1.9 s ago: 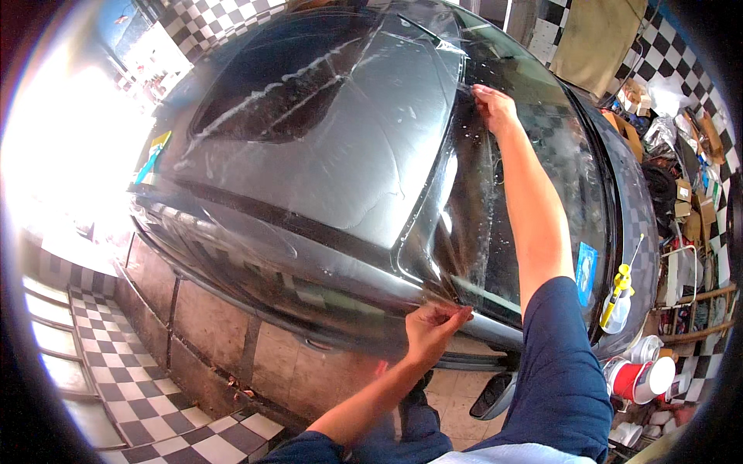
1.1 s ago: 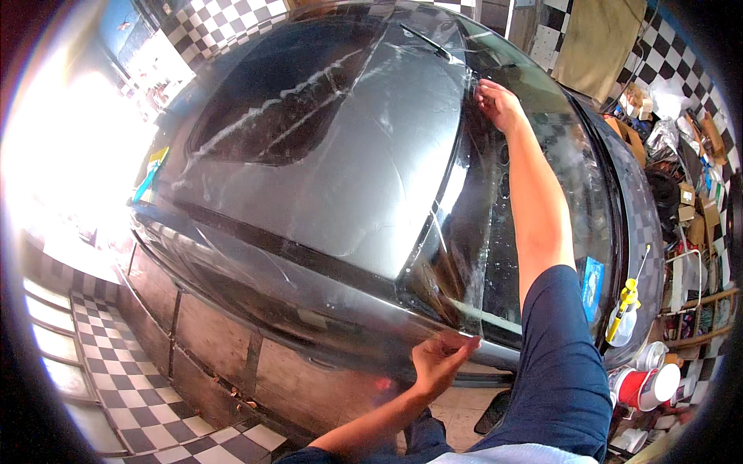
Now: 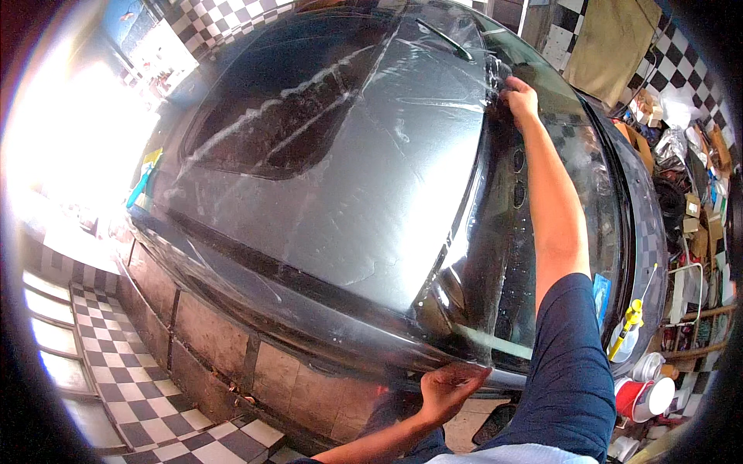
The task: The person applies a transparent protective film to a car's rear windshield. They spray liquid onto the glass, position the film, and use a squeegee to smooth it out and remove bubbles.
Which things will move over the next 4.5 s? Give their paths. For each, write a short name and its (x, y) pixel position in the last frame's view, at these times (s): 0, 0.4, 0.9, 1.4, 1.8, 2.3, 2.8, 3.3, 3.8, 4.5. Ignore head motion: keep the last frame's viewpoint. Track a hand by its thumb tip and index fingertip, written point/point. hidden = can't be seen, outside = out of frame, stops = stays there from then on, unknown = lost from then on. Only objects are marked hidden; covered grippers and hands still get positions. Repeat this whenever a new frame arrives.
transparent protective film: (342, 188) (343, 179) (307, 177) (308, 173) (307, 182) (307, 177) (312, 180) (315, 176) (326, 172) (323, 173)
left hand: (483, 375)/(481, 374) (490, 366)/(483, 365) (489, 348)/(487, 347) (301, 309)/(313, 308) (301, 316)/(307, 319) (317, 312)/(323, 317) (411, 368)/(399, 348) (449, 359)/(460, 337) (450, 360)/(459, 336) (451, 369)/(463, 341)
right hand: (503, 89)/(507, 75) (516, 118)/(525, 106) (503, 324)/(494, 331) (496, 315)/(495, 325) (510, 330)/(509, 339) (502, 328)/(500, 335) (492, 327)/(500, 334) (508, 276)/(519, 279) (507, 166)/(515, 178) (510, 154)/(521, 166)

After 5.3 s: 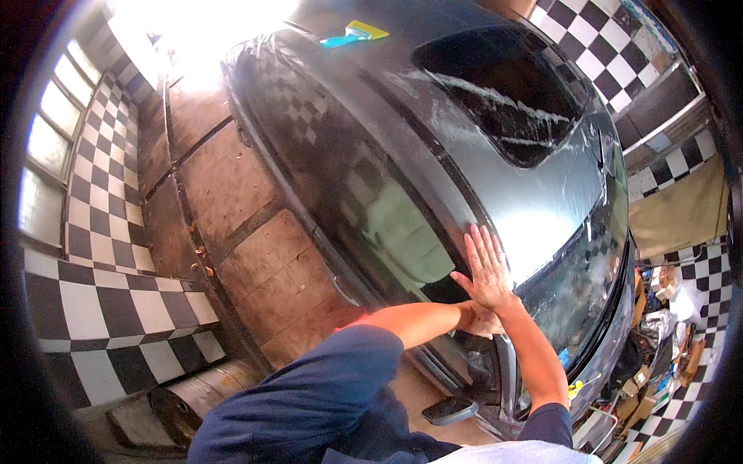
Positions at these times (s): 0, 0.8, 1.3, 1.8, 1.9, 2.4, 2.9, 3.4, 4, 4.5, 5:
teal and yellow squeegee: (356, 35) (359, 34) (490, 113) (404, 34) (392, 45) (536, 223) (486, 180) (571, 222) (437, 87) (469, 67) (539, 172)
left hand: (489, 342)/(514, 329) (343, 47)/(332, 41) (471, 156)/(478, 158) (402, 294)/(396, 276) (358, 318)/(353, 307) (290, 389)/(286, 392) (313, 241)/(311, 236) (449, 141)/(449, 134) (433, 143)/(433, 128) (447, 145)/(444, 128) (449, 146)/(447, 127)
right hand: (458, 275)/(472, 236) (457, 278)/(468, 241) (494, 232)/(516, 197) (423, 44)/(423, 31) (410, 46)/(412, 36) (554, 213)/(547, 203) (502, 189)/(495, 174) (587, 228)/(583, 213) (442, 82)/(440, 78) (486, 63)/(483, 60) (552, 166)/(546, 159)

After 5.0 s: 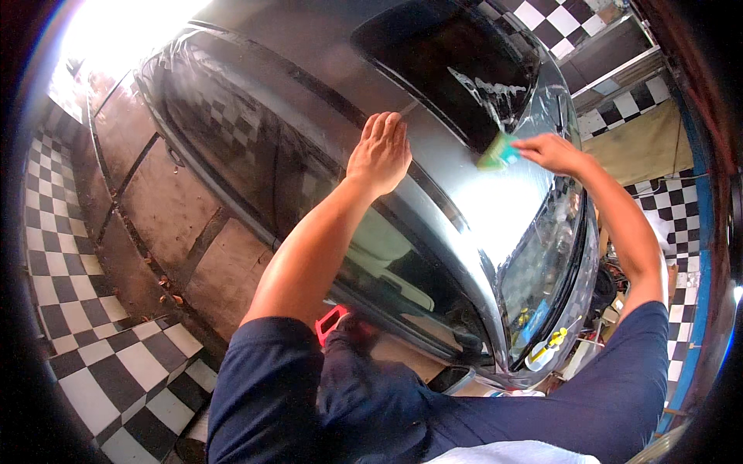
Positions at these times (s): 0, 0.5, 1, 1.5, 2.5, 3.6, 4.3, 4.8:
teal and yellow squeegee: (502, 151) (392, 75) (483, 73) (509, 129) (486, 85) (512, 142) (514, 188) (376, 42)
left hand: (407, 142)/(401, 120) (399, 141)/(395, 121) (399, 141)/(395, 120) (398, 142)/(399, 121) (388, 140)/(391, 118) (394, 138)/(393, 115) stops
right hand: (518, 146)/(509, 138) (415, 72)/(408, 65) (500, 71)/(490, 61) (525, 129)/(517, 119) (514, 92)/(506, 82) (531, 152)/(522, 136) (534, 195)/(524, 188) (399, 38)/(393, 35)

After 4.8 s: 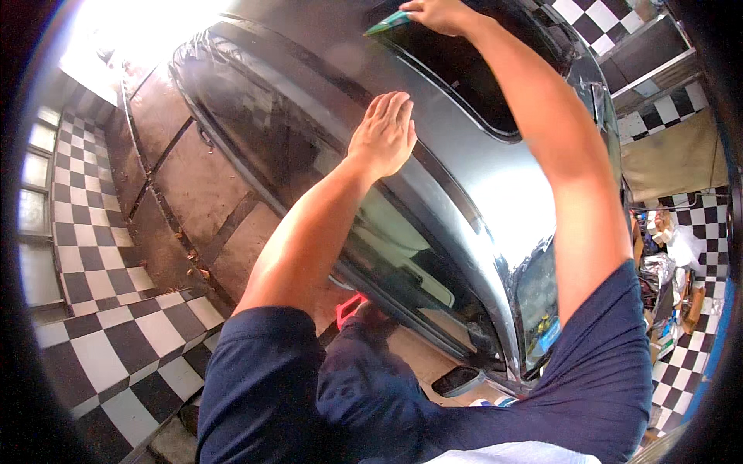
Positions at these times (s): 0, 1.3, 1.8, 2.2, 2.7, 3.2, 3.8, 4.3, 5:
teal and yellow squeegee: (391, 22) (555, 175) (565, 195) (522, 149) (564, 238) (582, 257) (589, 201) (544, 68) (562, 98)
left hand: (413, 122)/(409, 101) (405, 120)/(409, 98) (405, 120)/(406, 97) (397, 115)/(400, 94) (402, 114)/(404, 94) (401, 119)/(406, 98) (399, 124)/(408, 100) stops
right hand: (414, 18)/(410, 15) (568, 171)/(565, 165) (575, 203)/(571, 195) (551, 168)/(543, 153) (575, 248)/(572, 231) (594, 253)/(592, 238) (598, 199)/(598, 200) (548, 62)/(547, 60) (574, 103)/(571, 99)

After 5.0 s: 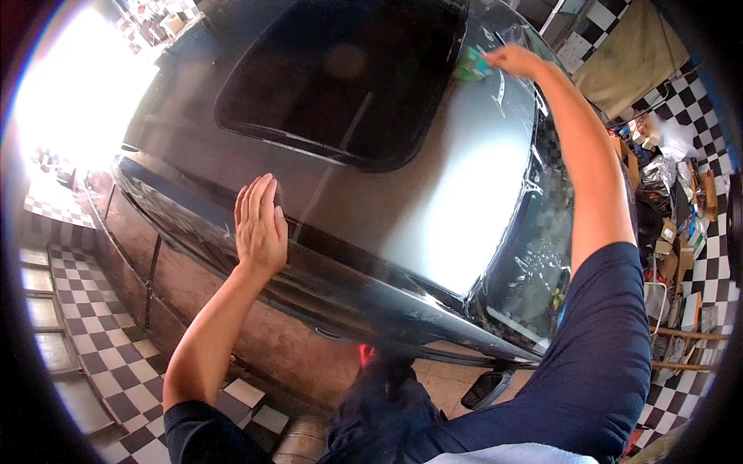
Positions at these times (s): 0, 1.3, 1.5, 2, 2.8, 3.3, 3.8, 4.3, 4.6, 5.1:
teal and yellow squeegee: (475, 64) (485, 104) (525, 135) (522, 174) (504, 207) (412, 83) (556, 193) (462, 41) (502, 72) (547, 97)
left hand: (276, 209)/(272, 179) (281, 201)/(275, 174) (284, 197)/(278, 173) (288, 194)/(279, 170) (294, 190)/(285, 166) (283, 198)/(274, 171) (284, 199)/(278, 172) (274, 206)/(272, 177) stops
right hand: (490, 64)/(487, 60) (504, 108)/(496, 95) (529, 118)/(522, 105) (534, 169)/(528, 155) (520, 208)/(519, 193) (435, 80)/(432, 72) (563, 171)/(559, 157) (473, 35)/(474, 32) (518, 77)/(516, 73) (558, 99)/(554, 91)

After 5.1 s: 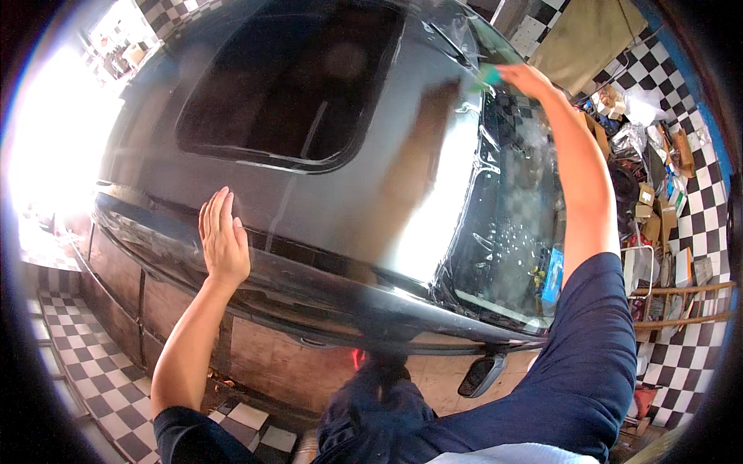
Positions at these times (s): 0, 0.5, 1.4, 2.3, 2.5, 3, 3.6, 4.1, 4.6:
teal and yellow squeegee: (488, 78) (528, 133) (455, 100) (484, 204) (516, 191) (490, 157) (519, 171) (466, 146) (511, 283)
left hand: (233, 220)/(228, 192) (237, 218)/(231, 190) (229, 217)/(224, 191) (239, 207)/(231, 184) (238, 207)/(230, 184) (235, 213)/(228, 187) (231, 214)/(225, 190) (231, 206)/(223, 183) (265, 245)/(239, 235)
right hand: (499, 78)/(494, 70) (537, 126)/(531, 118) (476, 104)/(470, 93) (499, 215)/(494, 204) (525, 184)/(524, 173) (504, 167)/(498, 160) (528, 175)/(527, 167) (488, 161)/(482, 143) (492, 301)/(496, 302)

